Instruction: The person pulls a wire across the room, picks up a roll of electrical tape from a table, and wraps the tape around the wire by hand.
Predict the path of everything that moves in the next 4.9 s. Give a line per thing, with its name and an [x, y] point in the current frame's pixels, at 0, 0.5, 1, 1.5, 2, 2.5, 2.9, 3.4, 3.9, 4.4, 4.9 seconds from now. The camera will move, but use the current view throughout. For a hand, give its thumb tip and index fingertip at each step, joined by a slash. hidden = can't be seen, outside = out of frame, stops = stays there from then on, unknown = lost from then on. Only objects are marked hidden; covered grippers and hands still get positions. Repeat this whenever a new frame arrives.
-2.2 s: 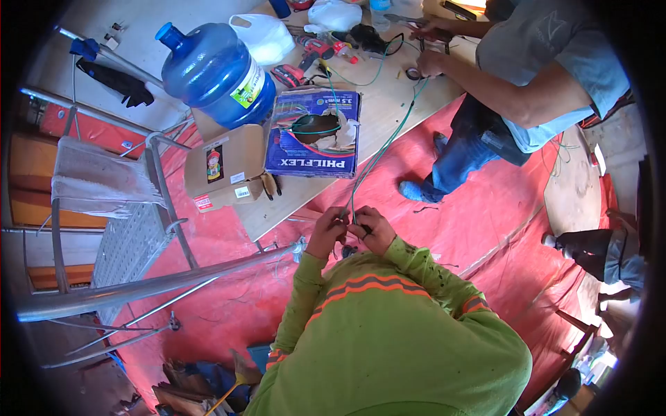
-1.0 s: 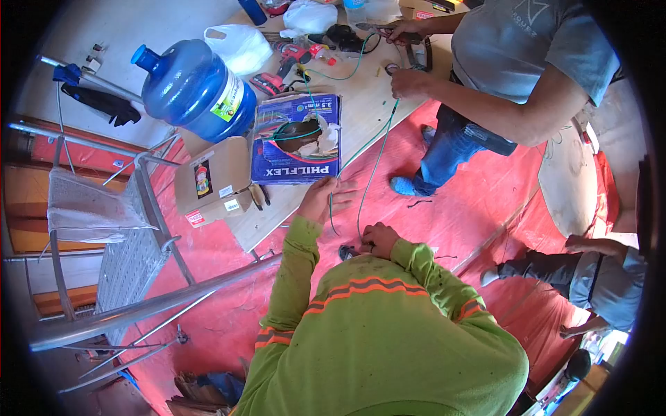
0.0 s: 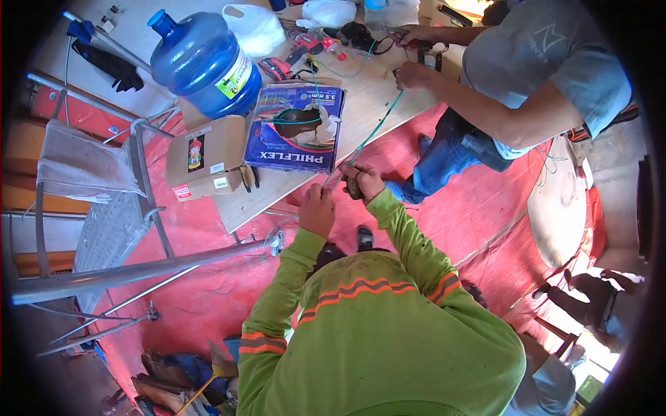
green electrical wire: [346, 166] [322, 167] [305, 179] [321, 163] [324, 156] [320, 160] [310, 173] [310, 181] [300, 189] [300, 186] [300, 174]
black electrical tape roll: [354, 188] [331, 187] [312, 189] [322, 182] [320, 189] [323, 171] [320, 175] [316, 179] [312, 184] [314, 192] [312, 186]
left hand: [328, 201]/[329, 189] [302, 204]/[296, 185] [280, 214]/[286, 216] [310, 182]/[318, 187] [309, 180]/[310, 170] [306, 189]/[305, 169] [302, 214]/[305, 209] [277, 239]/[270, 238] [273, 246]/[267, 246] [268, 231]/[268, 217] [288, 190]/[292, 195]
right hand: [346, 166]/[343, 170] [327, 163]/[327, 171] [321, 166]/[313, 170] [328, 162]/[317, 166] [316, 164]/[309, 168] [310, 167]/[320, 172] [313, 157]/[318, 161] [309, 152]/[313, 158] [302, 156]/[302, 163] [305, 166]/[307, 172] [304, 162]/[305, 169]

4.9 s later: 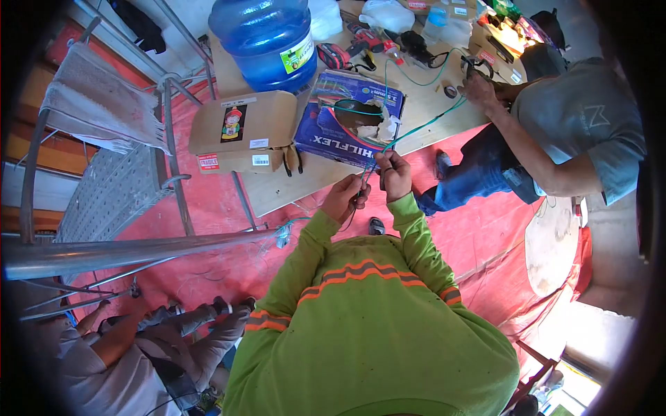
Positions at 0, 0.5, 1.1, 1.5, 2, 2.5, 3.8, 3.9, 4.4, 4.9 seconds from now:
green electrical wire: [374, 166] [371, 162] [347, 175] [329, 191] [316, 193] [307, 204] [302, 208] [304, 207] [310, 212] [305, 204]
black electrical tape roll: [383, 181] [372, 190] [359, 192] [348, 202] [311, 233] [320, 233] [314, 251] [315, 251] [313, 250] [300, 240]
left hand: [359, 180]/[362, 187] [357, 189]/[353, 188] [330, 196]/[330, 187] [307, 216]/[306, 212] [294, 220]/[293, 218] [288, 232]/[288, 233] [291, 231]/[293, 228] [291, 231]/[293, 229] [296, 231]/[300, 227] [296, 225]/[299, 224]
right hand: [379, 156]/[379, 163] [365, 162]/[366, 172] [353, 163]/[351, 172] [341, 173]/[340, 181] [299, 206]/[300, 214] [311, 209]/[309, 210] [312, 265]/[341, 238] [313, 261]/[336, 238] [312, 251]/[319, 238] [311, 233]/[315, 224]

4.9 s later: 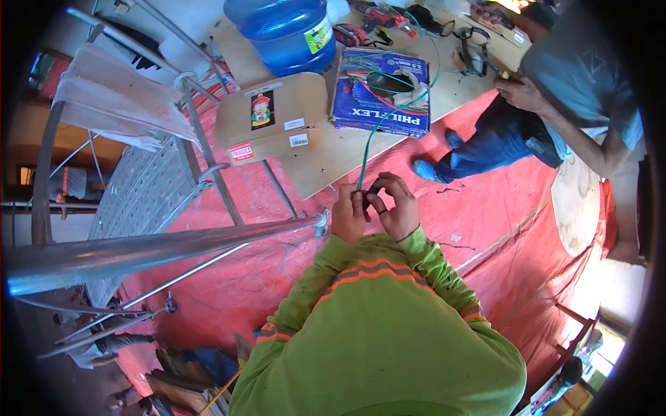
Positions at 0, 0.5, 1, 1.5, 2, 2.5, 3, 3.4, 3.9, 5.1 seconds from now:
green electrical wire: [363, 170] [354, 170] [351, 167] [348, 163] [350, 160] [352, 162] [356, 162] [356, 163] [358, 164] [365, 171]
black electrical tape roll: [366, 206] [365, 191] [360, 193] [366, 182] [367, 182] [370, 183] [369, 183] [371, 181] [368, 189] [367, 188]
right hand: [376, 197]/[379, 186] [370, 189]/[371, 183] [362, 185]/[361, 177] [357, 185]/[355, 180] [362, 184]/[360, 179] [364, 184]/[362, 176] [368, 184]/[367, 175] [373, 182]/[372, 172] [367, 184]/[367, 183] [378, 185]/[380, 181]

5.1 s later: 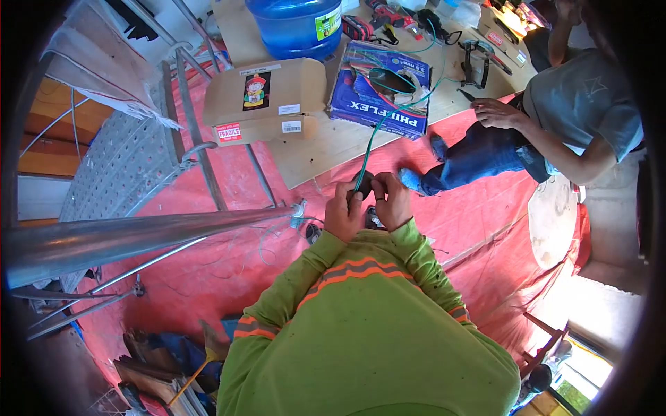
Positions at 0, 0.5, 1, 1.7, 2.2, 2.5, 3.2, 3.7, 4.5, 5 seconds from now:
green electrical wire: [364, 166] [365, 170] [359, 163] [350, 163] [354, 158] [361, 159] [361, 162] [358, 162] [348, 160] [356, 159]
black electrical tape roll: [363, 184] [356, 186] [358, 185] [352, 178] [356, 173] [362, 175] [364, 185] [362, 184] [321, 166] [325, 175]
left hand: [360, 194]/[353, 187] [360, 198]/[352, 188] [357, 195]/[350, 189] [353, 190]/[345, 182] [354, 185]/[347, 178] [358, 188]/[351, 184] [346, 183]/[351, 175] [344, 181]/[346, 177] [338, 181]/[332, 184] [346, 186]/[346, 182]
right hand: [375, 183]/[377, 179] [372, 184]/[378, 181] [378, 186]/[379, 182] [359, 194]/[361, 186] [360, 206]/[363, 188] [365, 189]/[366, 180] [369, 191]/[366, 187] [355, 189]/[361, 181] [342, 176]/[333, 168] [345, 170]/[337, 152]

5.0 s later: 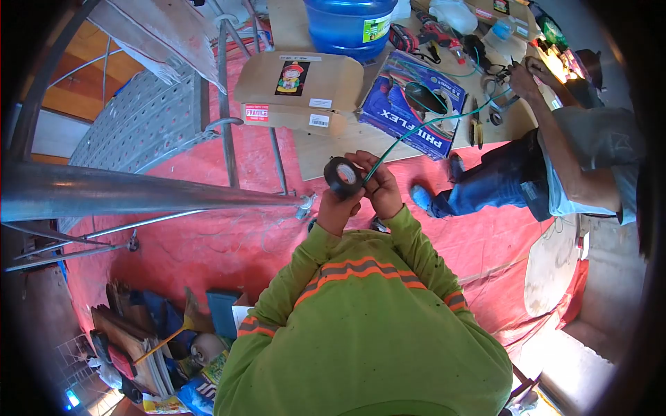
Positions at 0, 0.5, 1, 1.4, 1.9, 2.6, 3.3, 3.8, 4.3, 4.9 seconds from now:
green electrical wire: [376, 166] [391, 150] [380, 176] [378, 170] [384, 164] [380, 167] [377, 161] [375, 163] [386, 166] [375, 166]
black electrical tape roll: [342, 176] [371, 179] [375, 199] [352, 177] [372, 195] [376, 188] [374, 192] [362, 175] [370, 190] [373, 189]
right hand: [364, 175]/[359, 156] [362, 177]/[376, 161] [378, 201]/[381, 198] [368, 187]/[368, 175] [391, 173]/[392, 165] [378, 188]/[379, 186] [388, 174]/[389, 170] [372, 186]/[372, 180] [373, 172]/[364, 164] [372, 185]/[379, 179]

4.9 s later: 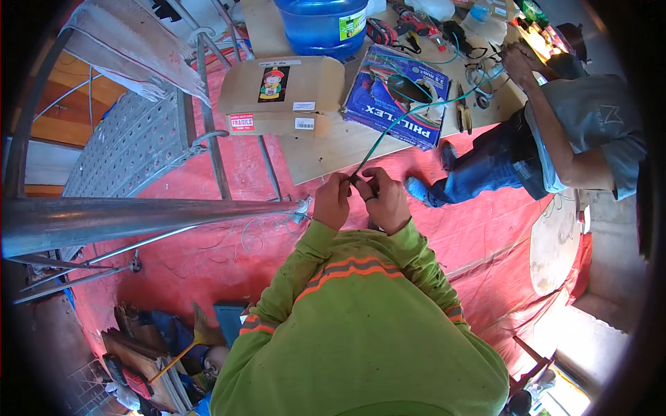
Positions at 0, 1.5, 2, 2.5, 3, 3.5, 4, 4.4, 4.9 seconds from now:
green electrical wire: [363, 163] [374, 158] [383, 151] [368, 151] [326, 177] [297, 200] [304, 201] [310, 210] [316, 190]
black electrical tape roll: [363, 186] [379, 148] [380, 142] [380, 141] [373, 125] [378, 122] [381, 118] [386, 106] [400, 92]
left hand: [347, 181]/[349, 179] [372, 173]/[362, 169] [372, 168]/[380, 176] [356, 168]/[356, 172] [287, 230]/[290, 230] [237, 267]/[237, 263] [241, 282]/[243, 284] [248, 302]/[251, 303] [225, 258]/[227, 259]
right hand: [362, 183]/[368, 176] [385, 141]/[373, 147] [385, 139]/[377, 145] [378, 129]/[373, 139] [372, 105]/[368, 114] [372, 101]/[368, 111] [374, 98]/[372, 107] [379, 90]/[379, 95] [403, 70]/[407, 77]

